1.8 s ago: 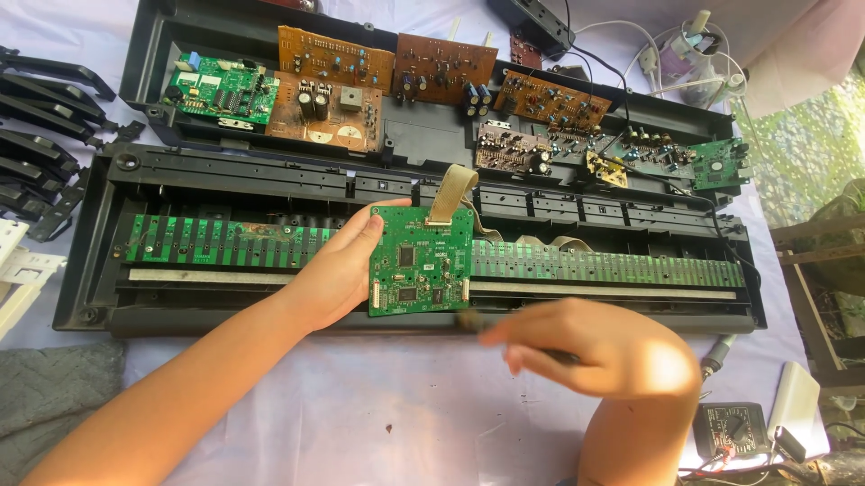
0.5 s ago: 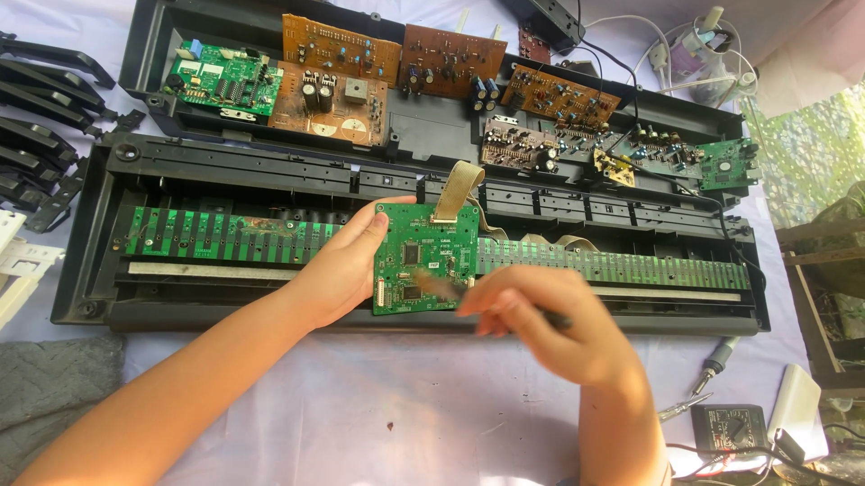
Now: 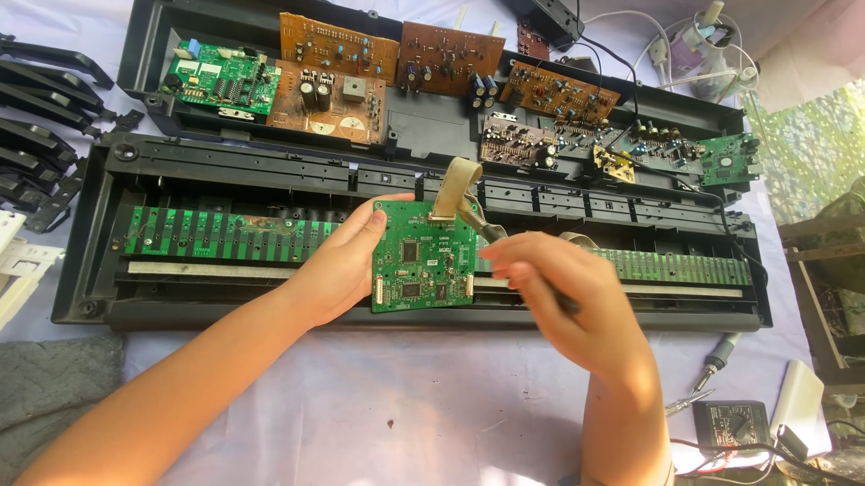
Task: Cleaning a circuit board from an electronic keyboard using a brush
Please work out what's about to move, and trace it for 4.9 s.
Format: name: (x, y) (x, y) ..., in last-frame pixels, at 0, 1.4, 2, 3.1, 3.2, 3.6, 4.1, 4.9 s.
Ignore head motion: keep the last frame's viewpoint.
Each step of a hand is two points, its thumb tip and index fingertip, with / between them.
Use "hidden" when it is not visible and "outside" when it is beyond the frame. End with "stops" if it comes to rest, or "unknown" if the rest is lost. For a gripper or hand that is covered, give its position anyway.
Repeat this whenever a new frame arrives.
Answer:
small paintbrush with dark handle: (508, 252) (484, 279) (475, 293) (459, 287) (456, 292) (460, 324) (455, 377) (446, 262)
right hand: (518, 259)/(491, 270) (484, 309)/(463, 308) (478, 336)/(454, 339) (450, 335)/(437, 333) (447, 349)/(440, 346) (470, 374)/(444, 369) (452, 419)/(440, 420) (444, 324)/(429, 322)

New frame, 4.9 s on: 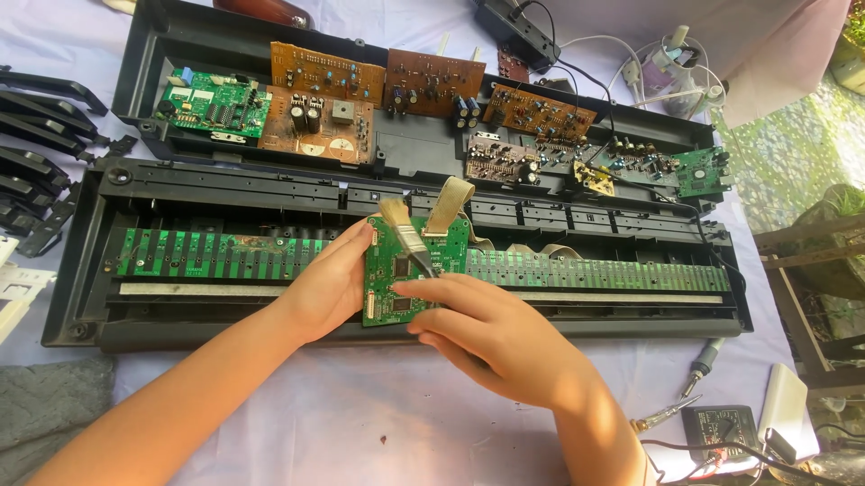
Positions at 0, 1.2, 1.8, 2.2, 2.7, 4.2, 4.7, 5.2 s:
small paintbrush with dark handle: (430, 273) (417, 277) (430, 271) (424, 353) (416, 375) (442, 392) (609, 396) (633, 436)
right hand: (429, 332)/(415, 330) (413, 332)/(398, 330) (421, 324)/(409, 323) (430, 405)/(414, 398) (419, 428)/(422, 423) (446, 458)/(432, 448) (651, 423)/(632, 420) (615, 460)/(604, 433)

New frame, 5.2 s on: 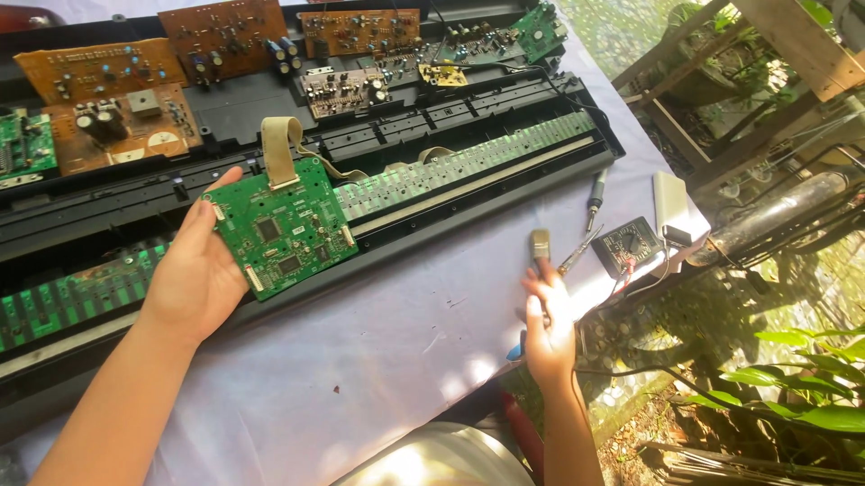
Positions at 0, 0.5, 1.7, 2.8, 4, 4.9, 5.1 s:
small paintbrush with dark handle: (546, 277) (568, 211) (551, 206) (563, 216) (563, 216) (514, 241) (513, 239)
left hand: (209, 202)/(240, 172) (215, 200)/(244, 173) (221, 193)/(246, 171) (221, 191)/(246, 171) (214, 191)/(245, 170) (237, 213)/(231, 166) (235, 215)/(219, 163)
right hand: (535, 301)/(522, 285) (544, 210)/(555, 196) (525, 214)/(530, 213) (559, 223)/(557, 222) (600, 185)/(599, 200) (512, 258)/(507, 257) (492, 252)/(505, 256)

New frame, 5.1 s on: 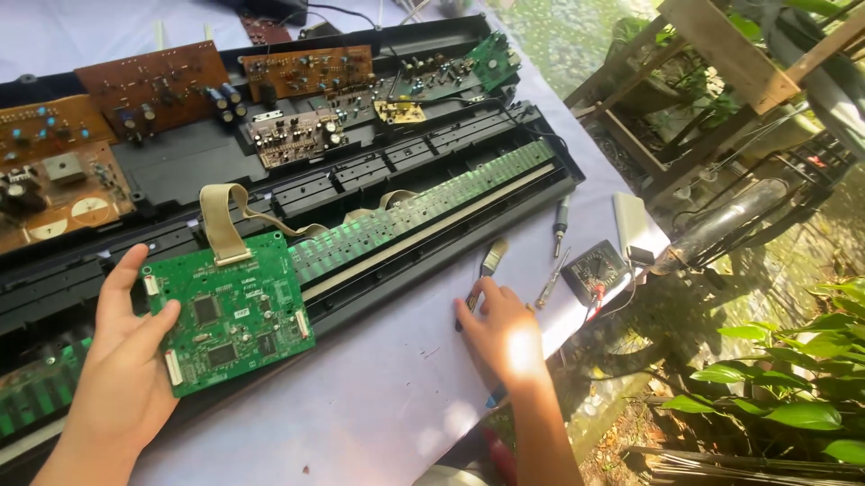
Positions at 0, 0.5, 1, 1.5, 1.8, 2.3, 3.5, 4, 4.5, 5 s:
square green circuit board: (227, 313) (236, 311) (244, 310) (253, 300) (209, 263) (196, 252) (175, 258) stops
small paintbrush with dark handle: (480, 283) (480, 313) (426, 261) (314, 231) (281, 172) (242, 160) (280, 195) (244, 316) (228, 255) (240, 217)
left hand: (169, 305)/(147, 246) (176, 317)/(188, 260) (173, 334)/(180, 258) (169, 313)/(222, 266) (92, 290)/(176, 259) (136, 303)/(152, 281) (120, 291)/(155, 282) (116, 293)/(156, 280) (114, 292)/(153, 287) (119, 291)/(127, 320)
right hand: (460, 302)/(474, 304) (485, 344)/(479, 332) (423, 305)/(393, 290) (322, 280)/(289, 272) (269, 240)/(273, 249) (248, 212)/(251, 225) (290, 209)/(293, 198) (234, 333)/(227, 346) (252, 281)/(228, 302) (251, 233)/(233, 241)

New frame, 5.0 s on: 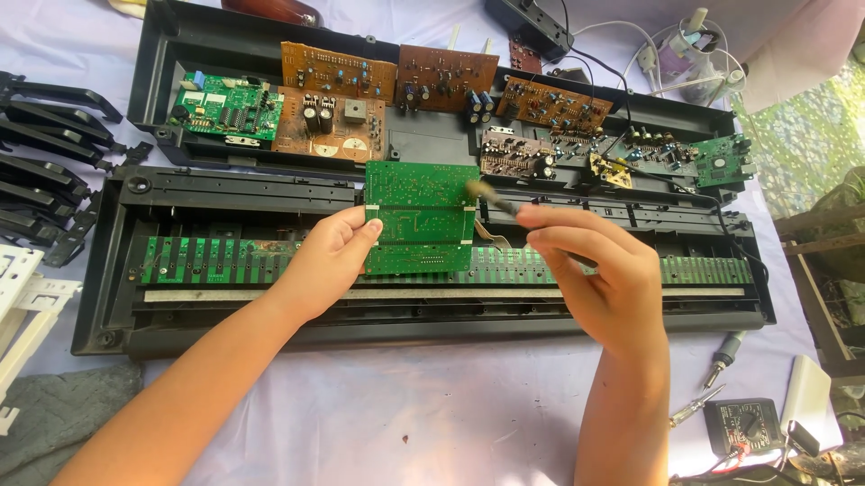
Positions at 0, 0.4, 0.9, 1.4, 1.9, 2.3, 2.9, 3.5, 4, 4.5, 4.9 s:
small paintbrush with dark handle: (524, 219) (506, 292) (529, 210) (499, 293) (480, 253) (501, 239) (499, 287) (471, 272) (497, 217) (486, 231) (470, 295)
right hand: (543, 239)/(531, 240) (510, 305)/(493, 304) (547, 242)/(519, 251) (499, 304)/(480, 305) (502, 288)/(477, 296) (521, 265)/(495, 268) (495, 299)/(480, 301) (488, 304)/(469, 305) (520, 257)/(497, 262) (509, 267)/(489, 267) (477, 313)/(456, 314)

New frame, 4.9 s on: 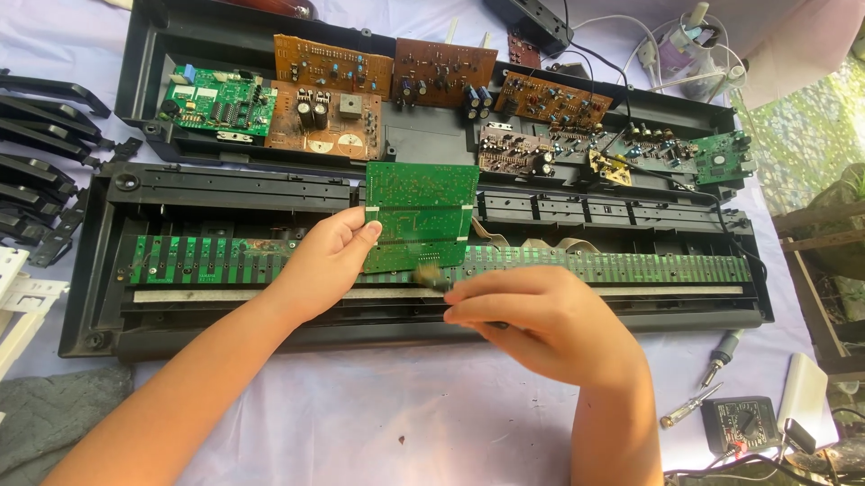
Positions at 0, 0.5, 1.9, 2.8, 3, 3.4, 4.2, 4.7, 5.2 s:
small paintbrush with dark handle: (466, 297) (466, 231) (443, 272) (439, 287) (465, 205) (429, 286) (427, 305) (414, 229) (397, 283)
left hand: (377, 226)/(351, 248) (378, 226)/(351, 248) (377, 225)/(375, 247) (378, 223)/(359, 247) (376, 225)/(367, 245) (373, 220)/(397, 225) (374, 220)/(355, 240) (373, 221)/(399, 218) (359, 213)/(391, 219)
right hand: (473, 316)/(452, 317) (490, 272)/(460, 277) (458, 306)/(439, 308) (450, 314)/(433, 308) (493, 252)/(473, 262) (456, 316)/(432, 320) (437, 322)/(419, 320) (440, 279)/(409, 278) (428, 321)/(396, 324)

